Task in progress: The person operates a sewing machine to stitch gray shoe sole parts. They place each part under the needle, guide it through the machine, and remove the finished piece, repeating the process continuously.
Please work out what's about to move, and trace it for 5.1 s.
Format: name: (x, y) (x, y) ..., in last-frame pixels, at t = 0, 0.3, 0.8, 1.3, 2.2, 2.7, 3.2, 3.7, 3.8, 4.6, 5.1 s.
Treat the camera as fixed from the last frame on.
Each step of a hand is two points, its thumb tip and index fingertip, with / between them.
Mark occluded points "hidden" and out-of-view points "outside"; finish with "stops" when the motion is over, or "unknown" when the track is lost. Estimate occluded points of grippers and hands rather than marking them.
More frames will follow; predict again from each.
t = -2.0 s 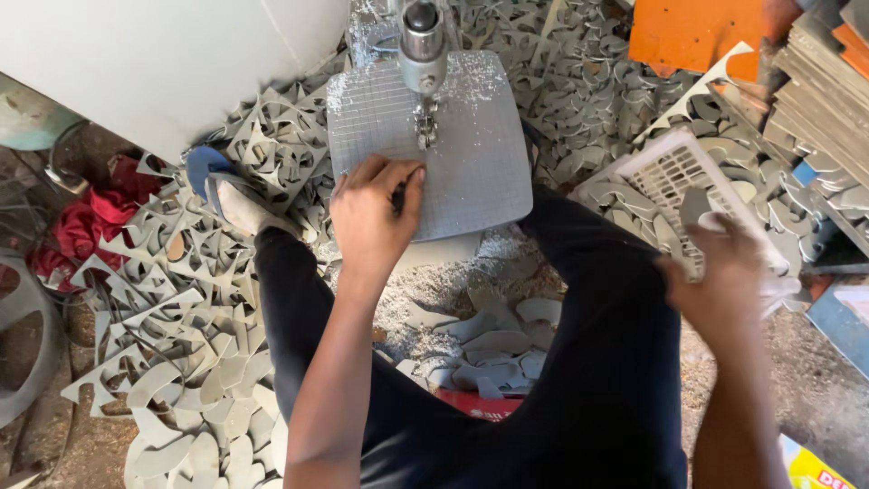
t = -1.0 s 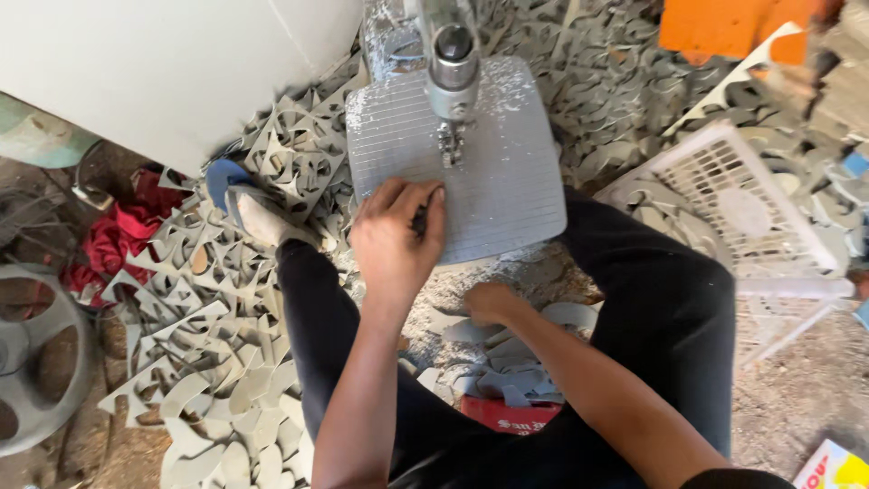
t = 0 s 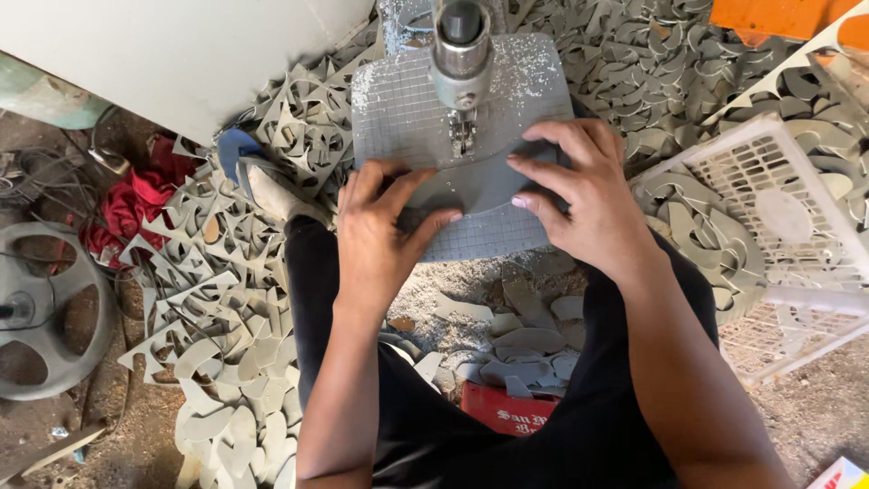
gray curved sole piece: (475, 185) (477, 171) (475, 168) (473, 163) (456, 158) (466, 158) (469, 160) (476, 164) stops
left hand: (459, 220)/(428, 173) (459, 207)/(429, 161) (457, 203)/(427, 156) (453, 198)/(427, 148) (436, 177)/(402, 120) (481, 199)/(405, 132) (479, 191)/(407, 118) (468, 186)/(415, 100) (465, 185)/(417, 100) (466, 187)/(436, 129) (453, 172)/(437, 116)
right hand: (513, 203)/(511, 167) (515, 187)/(509, 155) (515, 184)/(509, 151) (514, 179)/(510, 148) (496, 192)/(511, 169) (491, 199)/(510, 173) (501, 205)/(523, 158) (486, 211)/(523, 171) (484, 211)/(521, 174) (484, 220)/(513, 181) (466, 219)/(504, 177)

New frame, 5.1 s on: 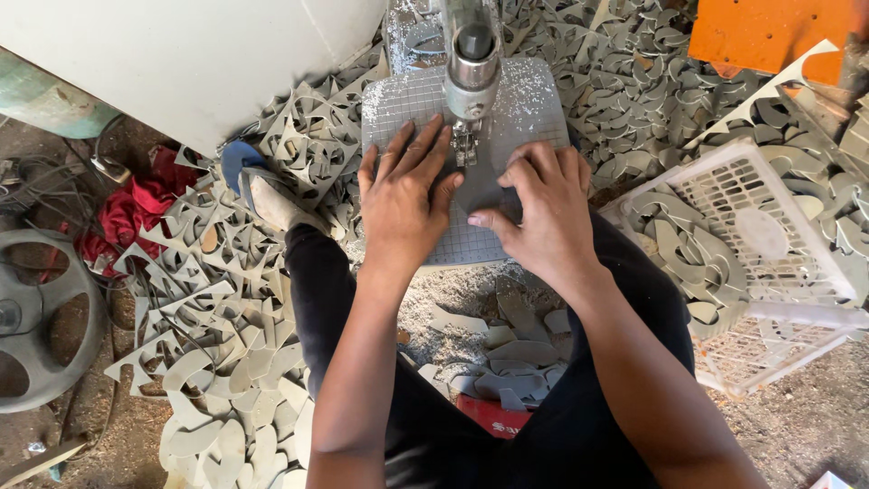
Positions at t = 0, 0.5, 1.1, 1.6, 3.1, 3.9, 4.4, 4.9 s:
gray curved sole piece: (477, 177) (471, 174) (471, 173) (473, 167) (472, 145) (471, 137) (470, 129) (471, 125)
left hand: (460, 180)/(446, 129) (453, 169)/(443, 131) (466, 208)/(448, 161) (470, 204)/(450, 157) (457, 185)/(443, 145) (454, 177)/(437, 140) (455, 171)/(439, 133) (451, 168)/(445, 129)
right hand: (471, 223)/(506, 184) (460, 219)/(498, 137) (463, 228)/(495, 148) (475, 223)/(499, 138) (471, 217)/(496, 142) (469, 214)/(498, 140) stops

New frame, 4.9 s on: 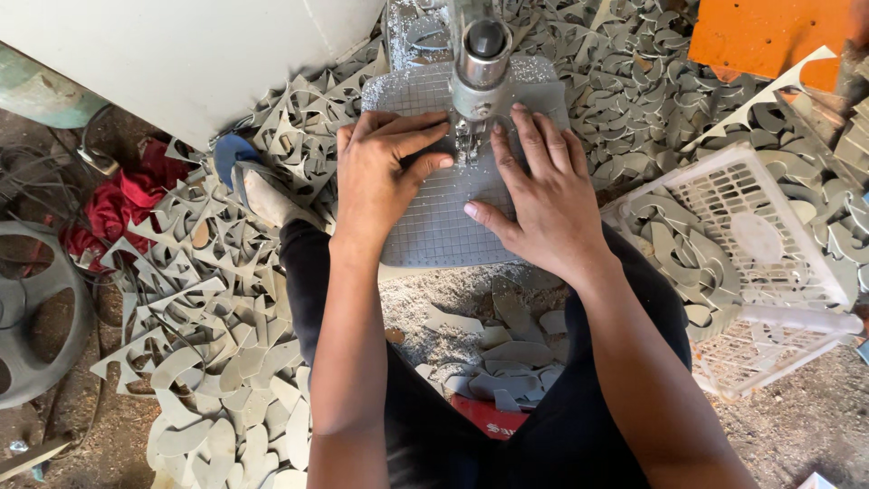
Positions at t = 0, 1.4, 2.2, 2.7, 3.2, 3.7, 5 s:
gray curved sole piece: (472, 120) (407, 206) hidden hidden hidden hidden hidden
gray curved sole piece: hidden hidden hidden hidden (466, 329) (489, 217) (485, 195)
left hand: (451, 163)/(446, 123) (453, 271)/(453, 259) (456, 192)/(455, 177) (447, 198)/(447, 192) (443, 189)/(445, 181) (459, 239)/(447, 181) (469, 218)/(451, 173)
right hand: (470, 207)/(502, 132) (478, 296)/(467, 246) (542, 315)/(561, 303) (447, 328)/(451, 295) (483, 319)/(481, 313) (536, 220)/(538, 192) (516, 231)/(526, 182)

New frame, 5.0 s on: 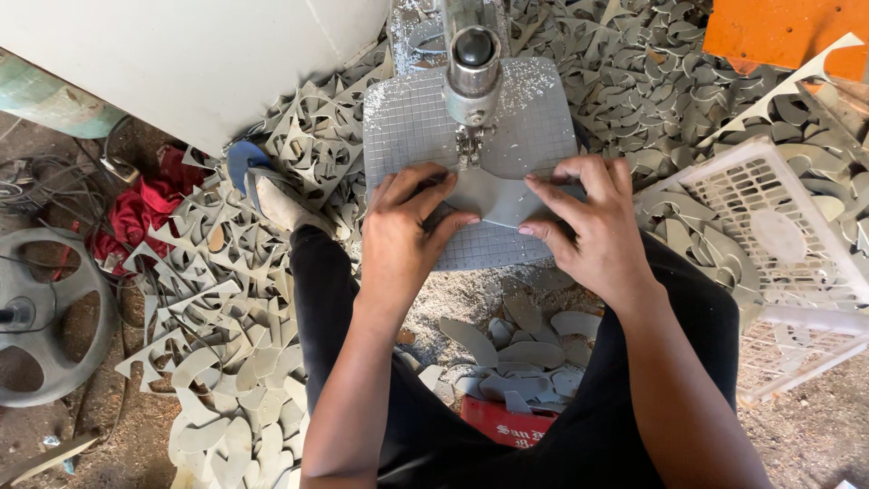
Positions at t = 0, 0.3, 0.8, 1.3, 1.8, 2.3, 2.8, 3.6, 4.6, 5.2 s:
gray curved sole piece: (489, 198) (488, 197) (488, 195) (488, 192) (485, 189) (482, 184) (482, 182) (482, 179) (483, 178) (481, 188)
left hand: (473, 221)/(454, 177) (473, 220)/(453, 175) (468, 215)/(450, 167) (472, 213)/(448, 163) (493, 208)/(442, 151) (492, 208)/(444, 141) (486, 204)/(445, 130) (479, 193)/(432, 134) (469, 185)/(444, 124) (504, 232)/(438, 157)
right hand: (522, 234)/(531, 184) (518, 230)/(537, 185) (509, 228)/(538, 189) (505, 223)/(538, 188) (501, 226)/(532, 191) (495, 221)/(529, 192) (486, 221)/(522, 191) (478, 210)/(517, 186) (465, 201)/(508, 189) (511, 248)/(524, 204)

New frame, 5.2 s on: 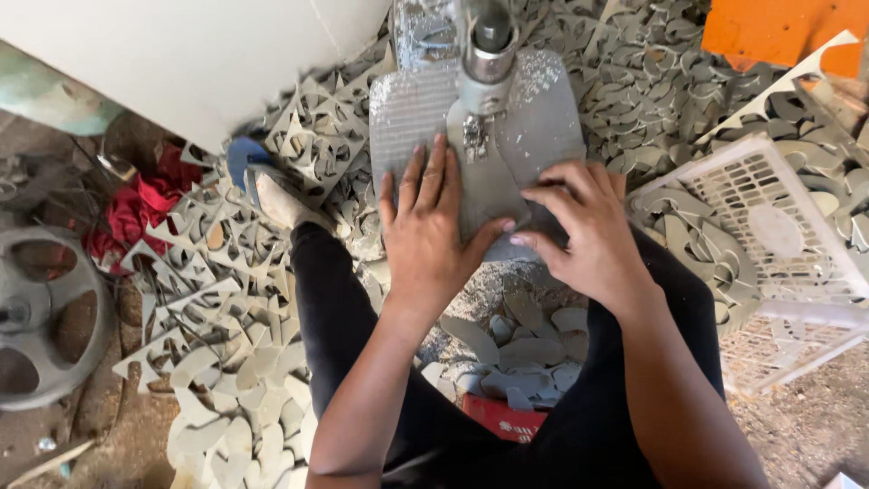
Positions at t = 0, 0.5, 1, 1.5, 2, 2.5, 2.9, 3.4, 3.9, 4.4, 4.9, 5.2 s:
gray curved sole piece: (486, 182) (484, 176) (482, 177) (478, 171) (477, 162) (479, 154) (474, 153) (478, 146) (477, 143) (480, 136) (481, 135) (482, 124)
left hand: (509, 226)/(443, 151) (503, 214)/(448, 142) (487, 209)/(450, 135) (467, 195)/(454, 127) (458, 185)/(449, 129) (481, 210)/(446, 153) (475, 205)/(445, 154) (470, 195)/(438, 149) (460, 186)/(434, 149) (452, 174)/(426, 140) (448, 161)/(418, 132) (445, 146)/(414, 115)
right hand: (516, 242)/(529, 199) (507, 241)/(523, 194) (491, 241)/(518, 155) (472, 238)/(508, 150) (454, 230)/(498, 157) (527, 181)/(519, 140) (529, 179)/(518, 139) (525, 178)/(518, 139) (529, 182)/(518, 150) (528, 191)/(519, 157) (525, 203)/(517, 167) (507, 208)/(519, 162)

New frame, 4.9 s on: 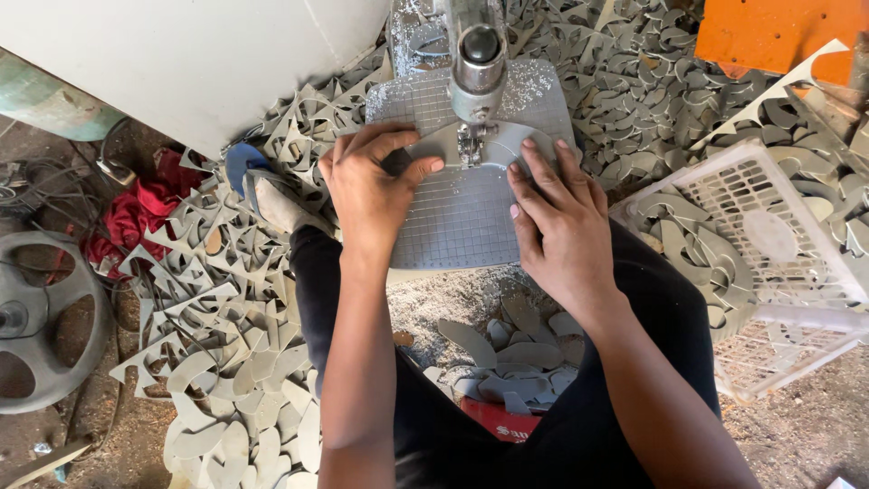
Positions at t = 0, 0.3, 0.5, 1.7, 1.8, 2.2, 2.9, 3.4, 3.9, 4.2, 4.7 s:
gray curved sole piece: (475, 141) (477, 131) (480, 110) (773, 245) (760, 256) hidden hidden hidden hidden hidden hidden
gray curved sole piece: (468, 342) (468, 342) (468, 342) (468, 342) (468, 342) (464, 341) (473, 340) (547, 221) (505, 205) (493, 205) (491, 194)
left hand: (443, 167)/(414, 138) (440, 152)/(410, 122) (440, 141)/(408, 117) (430, 180)/(415, 162) (428, 167)/(416, 158) (423, 162)/(409, 175) (422, 171)/(415, 178) (487, 235)/(484, 215) (467, 240)/(473, 224) (459, 225)/(447, 204) (477, 221)/(450, 179)
right hand: (519, 208)/(511, 173) (502, 213)/(513, 168) (500, 193)/(517, 141) (798, 271)/(833, 234) (774, 255)/(817, 235) (463, 342)/(469, 322) (490, 344)/(478, 322) (555, 208)/(558, 196) (529, 234)/(536, 200) (531, 235)/(525, 205) (525, 226)/(521, 196)

